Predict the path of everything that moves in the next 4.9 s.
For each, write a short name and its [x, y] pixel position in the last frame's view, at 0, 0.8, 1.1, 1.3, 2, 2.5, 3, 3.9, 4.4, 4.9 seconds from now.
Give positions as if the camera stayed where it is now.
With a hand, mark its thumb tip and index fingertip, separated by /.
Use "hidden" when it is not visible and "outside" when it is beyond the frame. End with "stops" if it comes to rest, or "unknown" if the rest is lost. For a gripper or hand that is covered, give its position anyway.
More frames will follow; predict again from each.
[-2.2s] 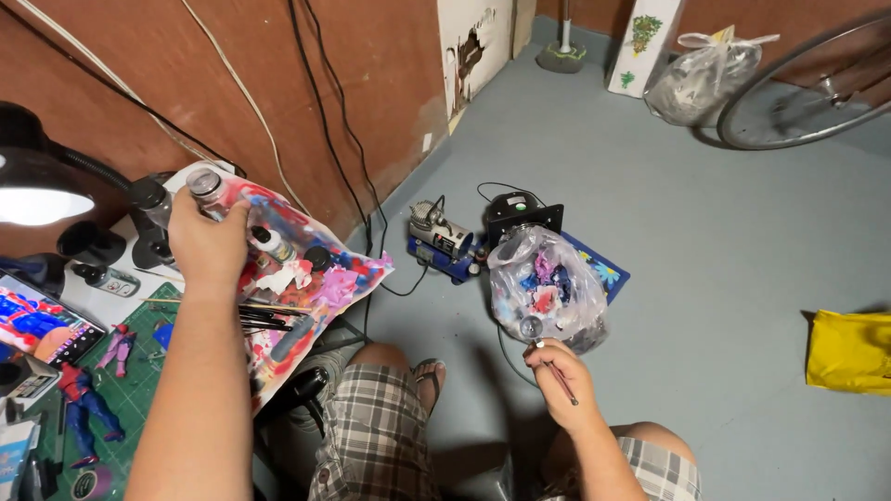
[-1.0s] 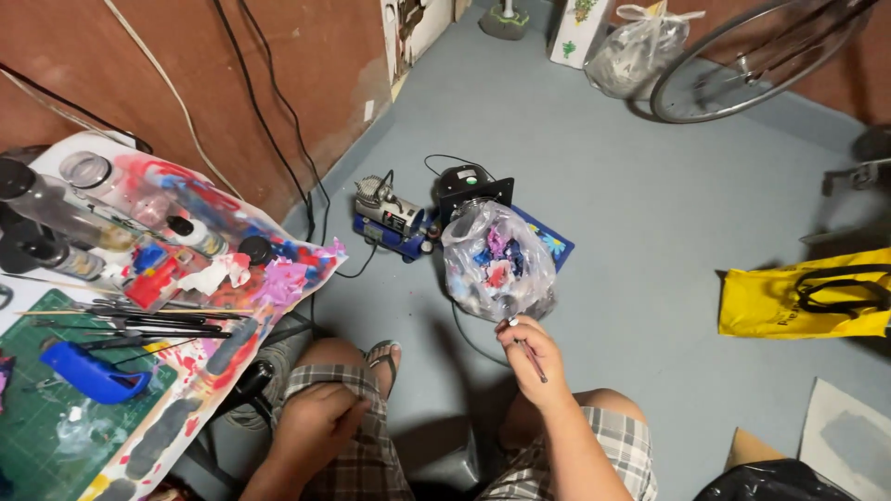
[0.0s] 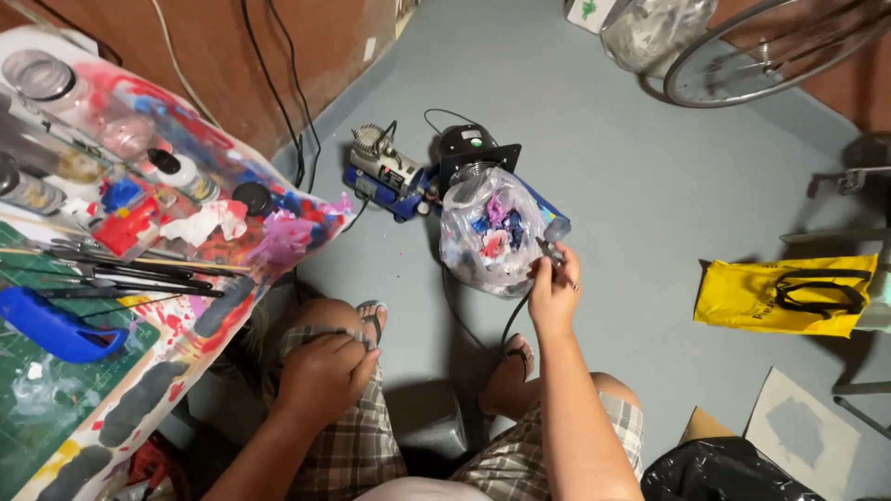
airbrush with dark red handle: [551, 252] [528, 241] [527, 244] [526, 244] [524, 245] [528, 246] [527, 248] [523, 250] [522, 251] [520, 244]
left hand: [374, 351]/[346, 374] [383, 344]/[362, 366] [382, 345]/[359, 366] [382, 347]/[365, 366] [382, 343]/[362, 367] [380, 343]/[359, 367] [381, 344]/[357, 368] [380, 343]/[358, 367] [381, 345]/[359, 369] [379, 331]/[357, 352]
right hand: [547, 261]/[557, 245] [522, 242]/[526, 237] [522, 248]/[524, 242] [522, 248]/[525, 241] [521, 249]/[521, 244] [524, 249]/[524, 244] [522, 253]/[523, 244] [519, 253]/[521, 245] [517, 254]/[519, 249] [515, 251]/[516, 236]

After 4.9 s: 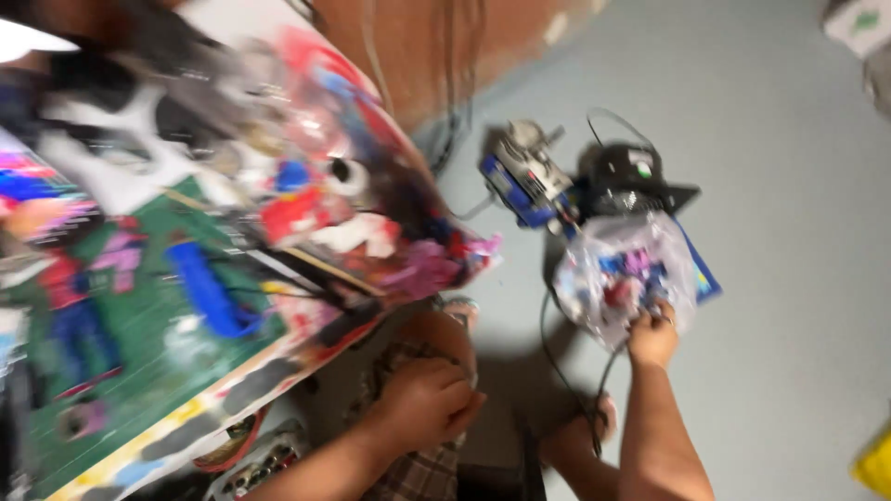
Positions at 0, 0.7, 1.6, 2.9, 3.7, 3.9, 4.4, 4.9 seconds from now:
airbrush with dark red handle: [656, 310] [665, 375] [669, 380] [642, 343] stops
crumpled white tissue with red stains: [356, 232] [371, 230] [601, 300] [596, 318] stops
left hand: [484, 394]/[454, 405] [351, 243]/[338, 229] [590, 308]/[589, 289] [595, 315]/[596, 304] stops
right hand: [646, 317]/[653, 299] [659, 363]/[642, 353] [658, 378]/[671, 363] [632, 342]/[639, 331] stops

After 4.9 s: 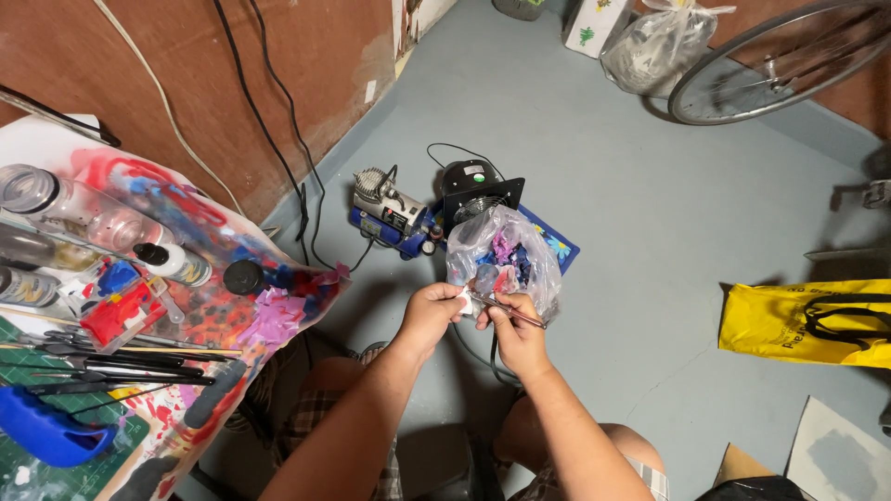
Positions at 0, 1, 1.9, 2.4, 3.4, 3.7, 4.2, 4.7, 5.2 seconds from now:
airbrush with dark red handle: [503, 306] [491, 322] [491, 322] [486, 327] stops
crumpled white tissue with red stains: [466, 302] [471, 288] [467, 289] [482, 290] [478, 310] [471, 311] [467, 306] [457, 312] [475, 319]
left hand: [465, 299]/[465, 290] [466, 288]/[471, 280] [448, 288]/[450, 290] [465, 291]/[480, 301] [467, 311]/[471, 320] [459, 318]/[468, 313] [462, 318]/[465, 314] [452, 305]/[457, 317] [473, 345]/[460, 323]
right hand: [493, 309]/[496, 298] [474, 324]/[464, 323] [487, 323]/[475, 320] [483, 327]/[473, 327] [474, 336]/[470, 340] [471, 337]/[468, 343] [472, 334]/[472, 343] stops

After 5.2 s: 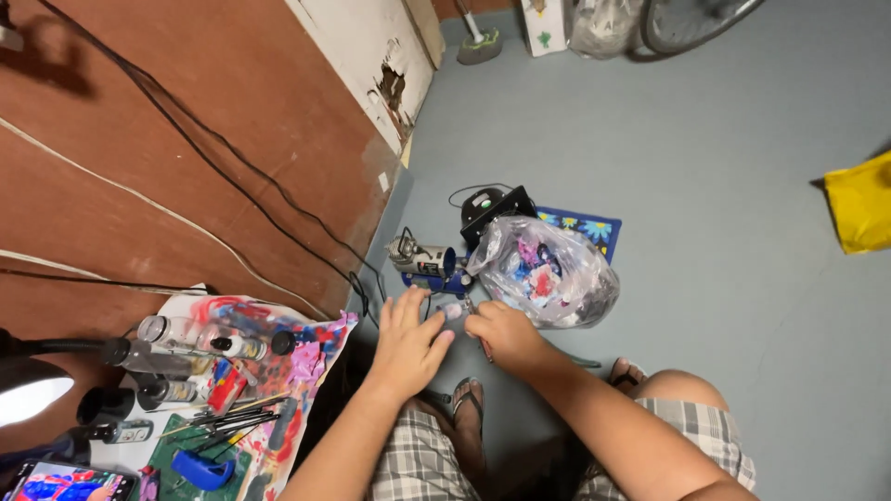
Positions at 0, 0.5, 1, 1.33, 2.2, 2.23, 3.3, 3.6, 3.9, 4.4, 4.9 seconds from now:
airbrush with dark red handle: [476, 321] [477, 324] [481, 325] [486, 321] [556, 270] [557, 269] [561, 262] [561, 263] [559, 263] [553, 261] [546, 269]
crumpled white tissue with red stains: [450, 312] [443, 318] [434, 319] [424, 325] [422, 304] [421, 303] [433, 305] [427, 301] stops
left hand: [451, 332]/[444, 320] [449, 331]/[448, 325] [441, 318]/[455, 324] [432, 326]/[443, 323] [438, 314]/[444, 312] [436, 314]/[443, 312] [447, 312]/[457, 311] [444, 310]/[452, 309] stops
right hand: [470, 330]/[479, 336] [476, 331]/[479, 337] [482, 334]/[483, 336] [486, 323]/[488, 330] [549, 272]/[551, 265] [550, 272]/[553, 265] [554, 262]/[556, 256] [555, 267]/[559, 263] [555, 266]/[556, 259] [547, 261]/[551, 255] [537, 269]/[545, 270]

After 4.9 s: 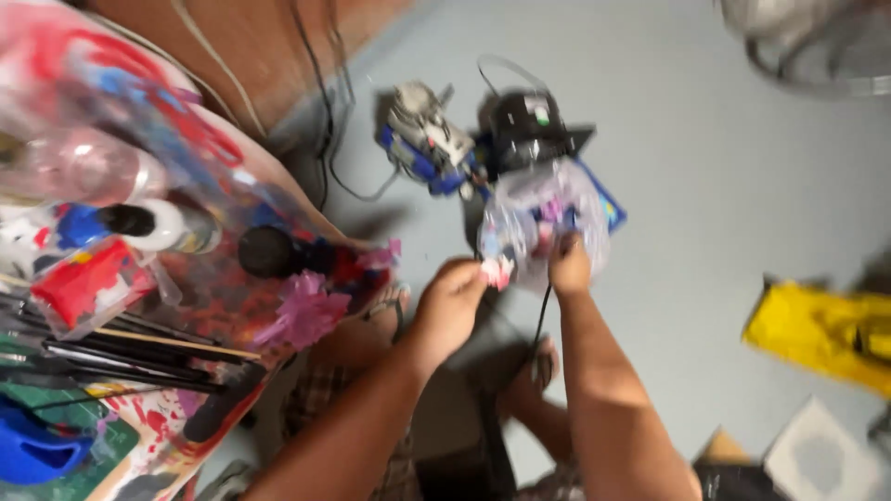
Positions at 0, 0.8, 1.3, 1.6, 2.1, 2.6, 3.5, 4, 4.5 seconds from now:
airbrush with dark red handle: [565, 244] [589, 241] [613, 364] [608, 384] [604, 371] [600, 380] [596, 349] [602, 340] [595, 356]
crumpled white tissue with red stains: [496, 271] [496, 272] [490, 397] [237, 387] [216, 327] [172, 332] stops
small white paint dropper bottle: [175, 227] [175, 227] [175, 227] [175, 227] [175, 227] [175, 227] outside outside outside
small black bottle cap: [127, 220] [127, 220] [127, 220] [127, 220] [127, 220] [127, 220] outside outside outside
left hand: [484, 266]/[490, 264] [491, 269]/[492, 268] [465, 403]/[488, 392] [220, 435]/[232, 401] [234, 380]/[244, 366] outside/[285, 472] outside outside unknown
right hand: [559, 238]/[562, 242] [582, 244]/[583, 236] [602, 363]/[593, 349] [593, 383]/[584, 364] [591, 372]/[580, 354] [583, 371]/[578, 369] [584, 343]/[580, 339] [584, 332]/[583, 329] [574, 346]/[569, 341]

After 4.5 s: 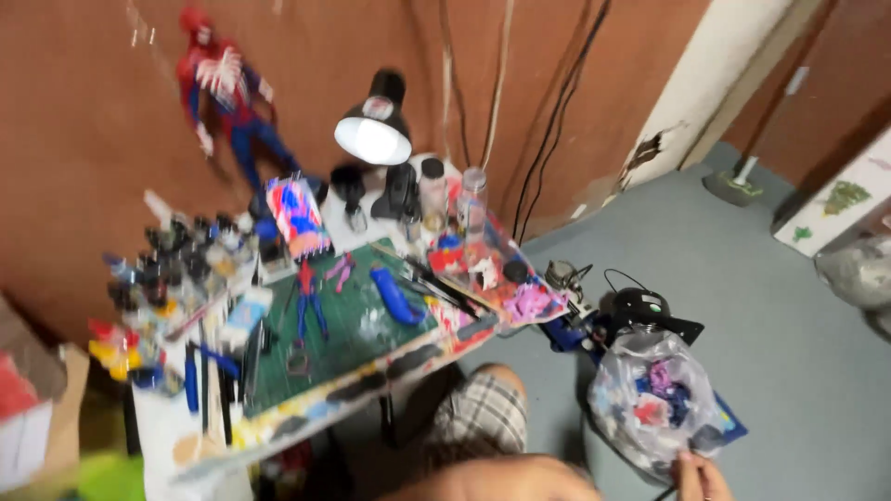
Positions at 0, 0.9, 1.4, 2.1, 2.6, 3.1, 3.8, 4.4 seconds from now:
airbrush with dark red handle: [697, 462] [692, 439] [674, 466] [643, 499] outside outside [669, 499] outside
small white paint dropper bottle: [589, 495] [594, 490] outside [601, 467] [601, 487] [610, 471] [593, 457] [660, 441]
small black bottle cap: [566, 489] [574, 477] [571, 478] [628, 481] [627, 497] [633, 480] [644, 480] [630, 500]
right hand: [677, 444]/[673, 446] [680, 440]/[673, 461] [669, 475]/[649, 463] [624, 488]/[624, 492] [621, 499]/[621, 497] [636, 487]/[632, 490] [635, 487]/[639, 474] outside/[628, 491]

